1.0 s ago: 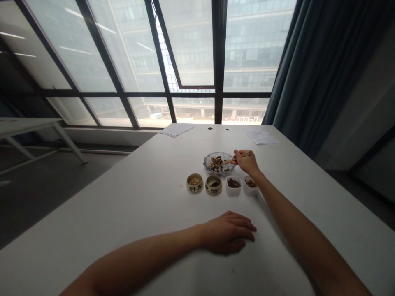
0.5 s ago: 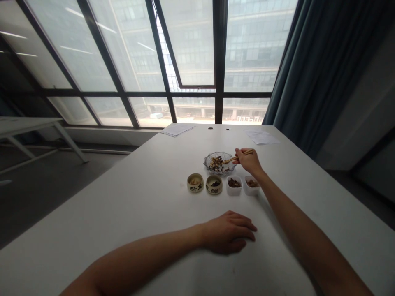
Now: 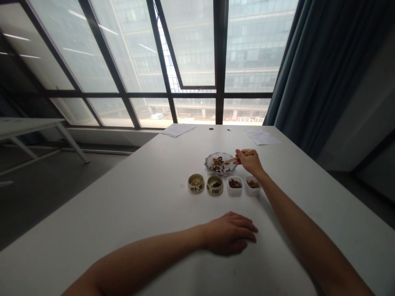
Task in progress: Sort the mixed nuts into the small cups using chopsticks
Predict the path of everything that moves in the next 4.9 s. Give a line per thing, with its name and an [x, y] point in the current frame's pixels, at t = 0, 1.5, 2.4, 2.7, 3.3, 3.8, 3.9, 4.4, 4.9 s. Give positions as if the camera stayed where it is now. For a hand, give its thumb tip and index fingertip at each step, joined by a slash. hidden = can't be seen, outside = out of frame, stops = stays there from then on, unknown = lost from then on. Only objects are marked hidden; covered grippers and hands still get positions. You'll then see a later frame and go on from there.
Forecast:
pair of wooden chopsticks: [239, 158] [238, 166] [242, 158] [238, 161] [237, 160] [238, 159] [237, 157] [239, 163] [246, 149]
right hand: [234, 149]/[235, 157] [231, 155]/[236, 162] [236, 148]/[241, 155] [231, 154]/[236, 161] [231, 154]/[236, 160] [232, 151]/[235, 158] [233, 149]/[236, 156] [231, 153]/[235, 160] [239, 140]/[242, 148]

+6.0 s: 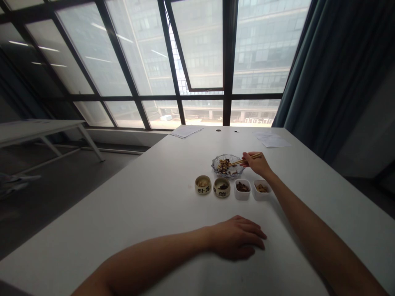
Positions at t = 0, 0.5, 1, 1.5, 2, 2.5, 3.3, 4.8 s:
right hand: [240, 152]/[242, 159] [240, 152]/[243, 160] [240, 151]/[244, 159] [242, 150]/[245, 159] [242, 150]/[245, 160] [247, 148]/[251, 157] [237, 154]/[240, 160] [247, 143]/[247, 154]

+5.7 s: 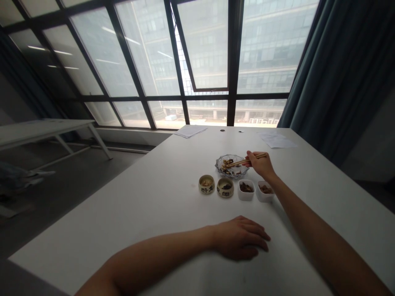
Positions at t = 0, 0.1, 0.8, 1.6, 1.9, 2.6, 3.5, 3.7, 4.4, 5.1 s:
pair of wooden chopsticks: [247, 161] [249, 159] [237, 163] [246, 163] [246, 163] [248, 162] [255, 165] [257, 164] [246, 162] [245, 163]
right hand: [243, 150]/[245, 158] [244, 148]/[246, 157] [236, 150]/[236, 160] [240, 154]/[243, 161] [240, 155]/[243, 162] [242, 153]/[245, 161] [248, 152]/[252, 162] [253, 150]/[256, 159] [240, 151]/[243, 160] [240, 152]/[243, 161]

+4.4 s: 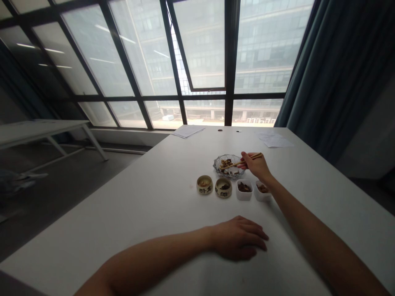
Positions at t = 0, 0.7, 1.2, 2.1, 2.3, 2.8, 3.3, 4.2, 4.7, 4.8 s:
pair of wooden chopsticks: [244, 162] [242, 163] [252, 160] [252, 166] [255, 160] [249, 162] [248, 163] [254, 157] [254, 164] [256, 158]
right hand: [238, 151]/[241, 160] [238, 151]/[240, 161] [248, 145]/[250, 156] [246, 156]/[250, 163] [251, 148]/[253, 157] [244, 152]/[247, 160] [244, 152]/[246, 162] [252, 143]/[252, 156] [250, 148]/[253, 162] [252, 144]/[254, 157]

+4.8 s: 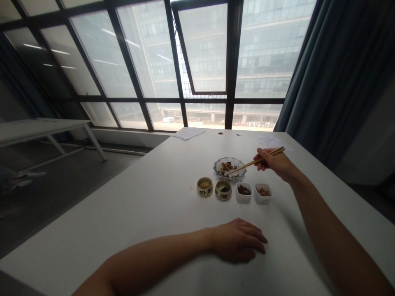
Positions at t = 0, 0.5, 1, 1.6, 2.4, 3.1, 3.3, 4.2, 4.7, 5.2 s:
pair of wooden chopsticks: [256, 161] [247, 167] [246, 166] [247, 167] [247, 166] [251, 172] [255, 168] [241, 166] stops
right hand: [253, 148]/[254, 160] [240, 158]/[243, 166] [240, 158]/[244, 166] [242, 156]/[244, 166] [245, 154]/[245, 166] [247, 160]/[248, 170] [252, 155]/[252, 166] [235, 160]/[238, 166] stops

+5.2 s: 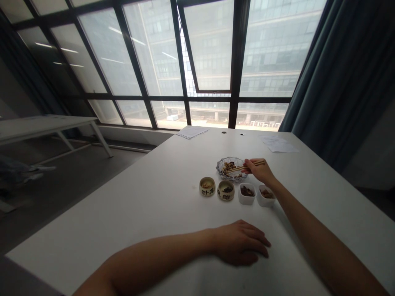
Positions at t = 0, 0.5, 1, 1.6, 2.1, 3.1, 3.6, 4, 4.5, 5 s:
pair of wooden chopsticks: [246, 166] [248, 161] [238, 168] [249, 164] [247, 166] [304, 166] [291, 156] [252, 161] [246, 165] [251, 163]
right hand: [241, 159]/[244, 166] [244, 152]/[245, 159] [237, 158]/[235, 165] [244, 156]/[246, 163] [243, 157]/[244, 165] [287, 155]/[292, 163] [278, 144]/[279, 152] [248, 154]/[248, 161] [243, 157]/[244, 165] [247, 152]/[248, 162]

